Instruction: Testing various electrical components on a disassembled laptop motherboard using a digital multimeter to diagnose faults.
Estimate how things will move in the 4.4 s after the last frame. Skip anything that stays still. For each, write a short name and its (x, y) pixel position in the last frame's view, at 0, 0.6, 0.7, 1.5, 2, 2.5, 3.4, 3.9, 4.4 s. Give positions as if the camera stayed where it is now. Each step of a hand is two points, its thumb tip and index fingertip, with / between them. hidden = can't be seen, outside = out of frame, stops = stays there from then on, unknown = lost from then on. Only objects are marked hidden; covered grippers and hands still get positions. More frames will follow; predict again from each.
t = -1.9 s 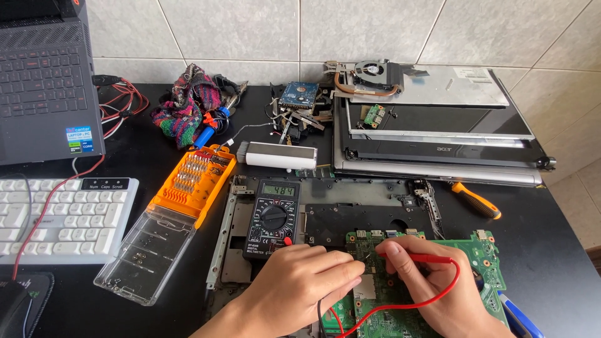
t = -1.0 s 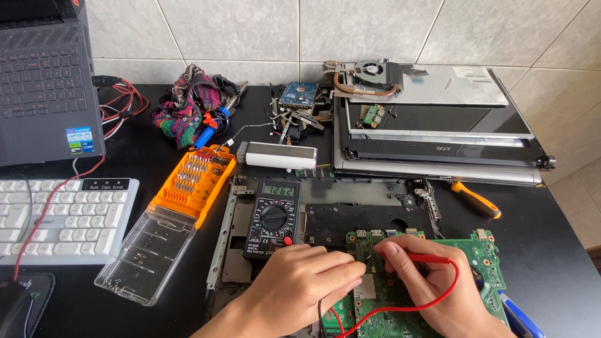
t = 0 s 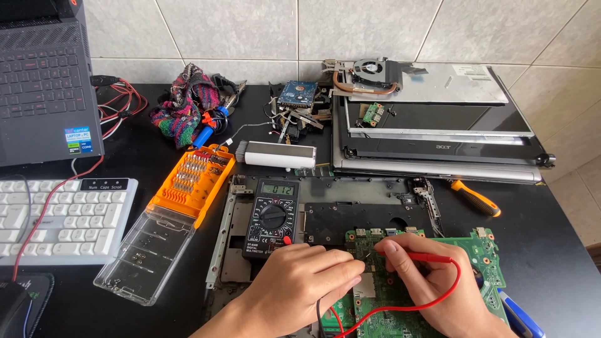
black multimeter probe: hidden hidden hidden hidden (342, 283) (346, 268) (354, 269) hidden hidden
left hand: (357, 275)/(361, 271) (358, 273)/(360, 267) (357, 274)/(359, 266) (359, 274)/(360, 270) (363, 282)/(369, 269) (334, 252)/(348, 244) (331, 261)/(359, 252) (335, 273)/(375, 255) (341, 279)/(374, 256)
right hand: (390, 245)/(377, 251) (390, 246)/(377, 251) (390, 245)/(376, 250) (390, 244)/(377, 251) (388, 258)/(363, 246) (382, 257)/(370, 256) (392, 246)/(379, 251) (390, 249)/(378, 257) (386, 251)/(378, 260)

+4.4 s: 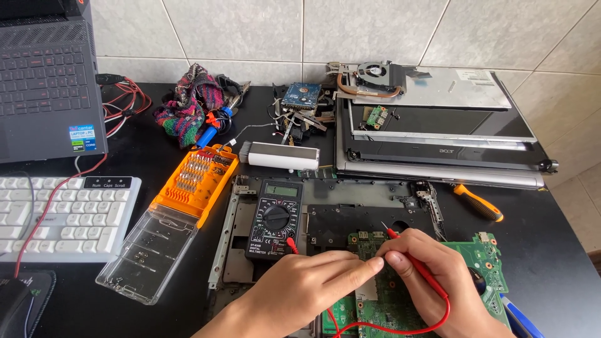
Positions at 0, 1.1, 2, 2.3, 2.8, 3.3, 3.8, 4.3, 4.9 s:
black multimeter probe: hidden hidden hidden (340, 283) (341, 281) (342, 287) (343, 288) (344, 289) (351, 278)
left hand: (344, 281)/(378, 259) (346, 285)/(381, 260) (353, 268)/(353, 271) (361, 276)/(353, 272) (360, 278)/(356, 269) (361, 283)/(356, 279) (363, 285)/(357, 281) (365, 286)/(358, 281) (359, 282)/(368, 271)
right hand: (390, 253)/(381, 263) (387, 254)/(378, 264) (417, 256)/(384, 213) (439, 253)/(369, 230) (394, 248)/(394, 266) (396, 247)/(392, 264) (396, 246)/(394, 268) (395, 247)/(394, 271) (400, 254)/(373, 238)

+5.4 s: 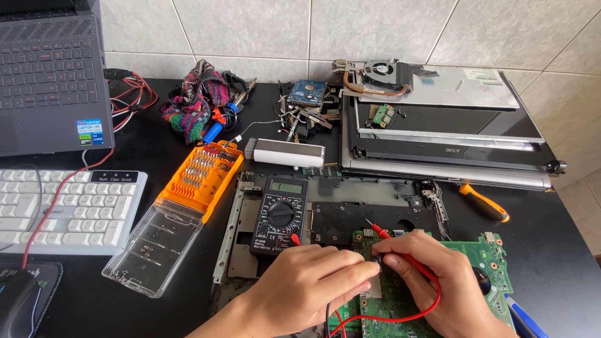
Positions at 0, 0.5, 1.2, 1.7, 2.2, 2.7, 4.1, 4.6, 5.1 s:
red multimeter probe: (407, 255) (410, 254) (414, 255) (413, 256) (412, 256) (410, 257) (423, 256) stops
black multimeter probe: (355, 278) (357, 275) (358, 268) (355, 270) (353, 270) (355, 273) (346, 285) stops
left hand: (367, 280)/(375, 268) (367, 278)/(373, 264) (362, 270)/(360, 255) (366, 274)/(343, 268) (353, 268)/(349, 256) (368, 280)/(361, 255) (366, 279)/(362, 276) (368, 278)/(363, 276) (368, 280)/(367, 276)
right hand: (387, 258)/(376, 252) (391, 256)/(385, 252) (389, 256)/(390, 255) (387, 258)/(388, 258) (389, 259)/(388, 258) (387, 261)/(386, 258) (403, 244)/(389, 256) stops

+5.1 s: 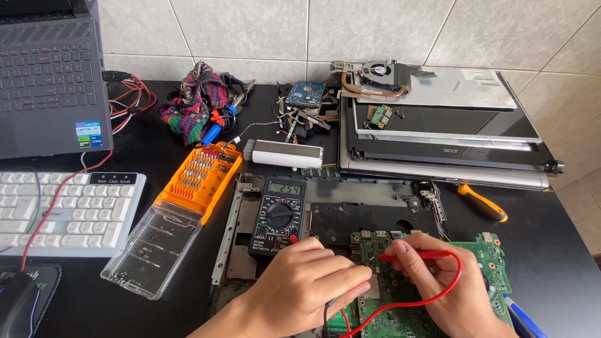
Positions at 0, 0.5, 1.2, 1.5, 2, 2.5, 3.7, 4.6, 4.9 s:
black multimeter probe: (345, 288) (345, 286) (344, 286) (341, 283) (341, 282) (342, 281) (341, 283) (341, 279) (337, 274)
left hand: (365, 280)/(364, 276) (365, 281)/(360, 277) (364, 280)/(362, 276) (361, 273)/(358, 272) (360, 270)/(357, 271) (362, 274)/(359, 269) (360, 276)/(355, 275) (359, 270)/(359, 267) (353, 266)/(352, 259)
right hand: (399, 245)/(385, 257) (399, 245)/(384, 258) (399, 245)/(384, 254) (396, 247)/(384, 249) (395, 248)/(384, 251) (394, 250)/(384, 253) (384, 256)/(383, 255) stops

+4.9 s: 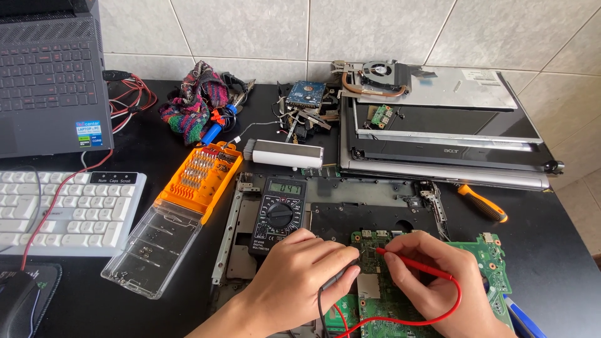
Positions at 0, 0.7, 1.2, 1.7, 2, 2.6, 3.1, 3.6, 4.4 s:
red multimeter probe: (415, 264) (410, 271) (411, 272) (411, 273) (408, 272) (412, 275) stops
right hand: (388, 258)/(387, 259) (385, 262)/(386, 267) (384, 261)/(382, 263) (382, 262)/(377, 260) (380, 263)/(374, 256) (383, 261)/(379, 262) (381, 266)/(378, 260) (379, 265)/(391, 269) (378, 267)/(388, 272)

